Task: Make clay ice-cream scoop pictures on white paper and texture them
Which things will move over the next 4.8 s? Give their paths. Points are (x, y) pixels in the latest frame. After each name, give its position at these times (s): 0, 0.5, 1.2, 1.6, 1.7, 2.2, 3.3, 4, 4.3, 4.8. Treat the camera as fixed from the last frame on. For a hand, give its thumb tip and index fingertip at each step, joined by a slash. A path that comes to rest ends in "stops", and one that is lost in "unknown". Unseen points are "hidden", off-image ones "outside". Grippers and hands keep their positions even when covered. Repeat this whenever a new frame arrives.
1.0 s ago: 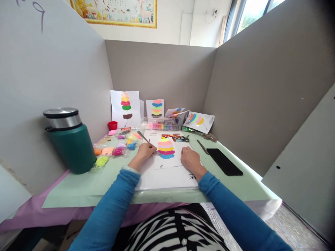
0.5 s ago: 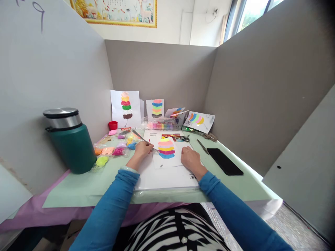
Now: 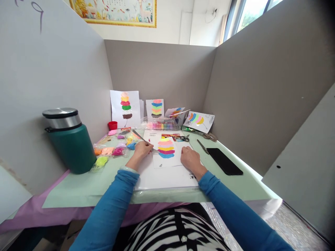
slim metal clay sculpting tool: (144, 140) (145, 140) (145, 141) (145, 141) (145, 142) (148, 142) (150, 142) stops
left hand: (152, 147)/(152, 149) (151, 147)/(151, 149) (150, 147)/(151, 149) (151, 147)/(152, 149) (151, 147)/(152, 149) (154, 149)/(155, 152) (158, 149)/(157, 153) (154, 149)/(155, 152) (157, 149)/(157, 152) (159, 148)/(159, 152)

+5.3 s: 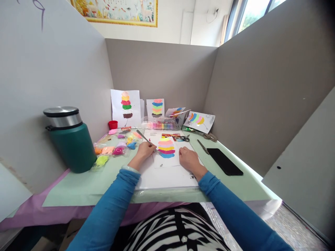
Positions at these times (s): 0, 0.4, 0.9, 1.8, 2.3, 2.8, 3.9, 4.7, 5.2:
slim metal clay sculpting tool: (148, 141) (150, 142) (149, 142) (145, 140) (146, 139) (157, 135) (182, 145) stops
left hand: (155, 148)/(155, 151) (157, 149)/(158, 151) (156, 148)/(156, 151) (152, 146)/(152, 149) (152, 145)/(152, 148) (157, 141)/(159, 146) (166, 150)/(168, 148) (160, 145)/(160, 149) (161, 146)/(162, 148)
right hand: (181, 154)/(180, 155) (181, 154)/(180, 155) (181, 154)/(180, 155) (181, 154)/(180, 155) (181, 154)/(180, 155) (183, 152)/(180, 152) (182, 142)/(177, 146) stops

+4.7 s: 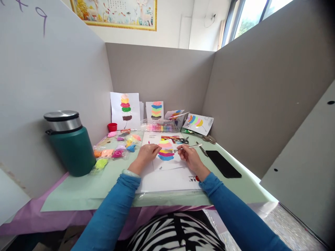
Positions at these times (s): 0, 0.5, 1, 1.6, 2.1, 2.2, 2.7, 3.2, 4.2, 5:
left hand: (160, 148)/(160, 151) (161, 149)/(161, 150) (163, 150)/(165, 150) (156, 156)/(155, 154) stops
right hand: (182, 145)/(178, 148) (183, 144)/(178, 149) (177, 148)/(174, 150) (172, 148)/(171, 151) (169, 151)/(169, 156) (170, 151)/(169, 156) (170, 151)/(169, 156) (173, 150)/(172, 155) (170, 151)/(169, 155) (170, 151)/(170, 156)

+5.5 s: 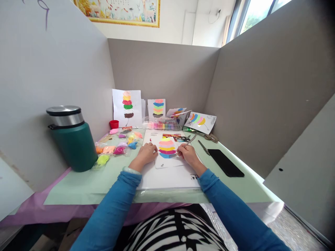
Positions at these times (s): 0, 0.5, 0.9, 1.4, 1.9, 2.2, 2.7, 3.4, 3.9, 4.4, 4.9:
right hand: (179, 148)/(178, 152) (176, 148)/(176, 153) (182, 148)/(180, 152) (182, 146)/(180, 150) (182, 147)/(180, 151) (185, 147)/(183, 151) (178, 147)/(177, 151) (186, 145)/(184, 149) (185, 146)/(183, 150) (177, 148)/(176, 153) (176, 147)/(175, 153)

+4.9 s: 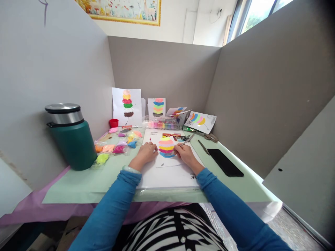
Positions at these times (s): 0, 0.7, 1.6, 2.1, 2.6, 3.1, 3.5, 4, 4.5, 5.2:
slim metal clay sculpting tool: (183, 145) (185, 145) (190, 143) (187, 142) (178, 142) (176, 144) stops
right hand: (176, 146)/(175, 152) (178, 146)/(176, 151) (186, 144)/(184, 149) (181, 144)/(180, 148) (171, 145)/(171, 148) (170, 146)/(171, 148) (170, 146)/(171, 149) (169, 147)/(171, 150) (169, 147)/(171, 151) (168, 149)/(170, 153)

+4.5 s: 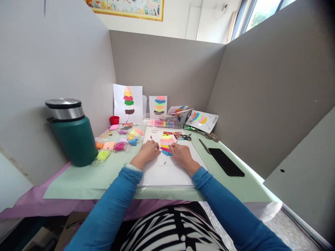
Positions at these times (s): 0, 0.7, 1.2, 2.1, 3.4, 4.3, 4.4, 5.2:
slim metal clay sculpting tool: (176, 142) (175, 144) (179, 142) (177, 142) (185, 142) (190, 141) (190, 142) (184, 144)
right hand: (170, 146)/(171, 149) (169, 147)/(171, 151) (173, 144)/(173, 148) (171, 145)/(172, 149) (176, 142)/(174, 148) (178, 140)/(176, 146) (179, 141)/(177, 147) (175, 147)/(174, 155)

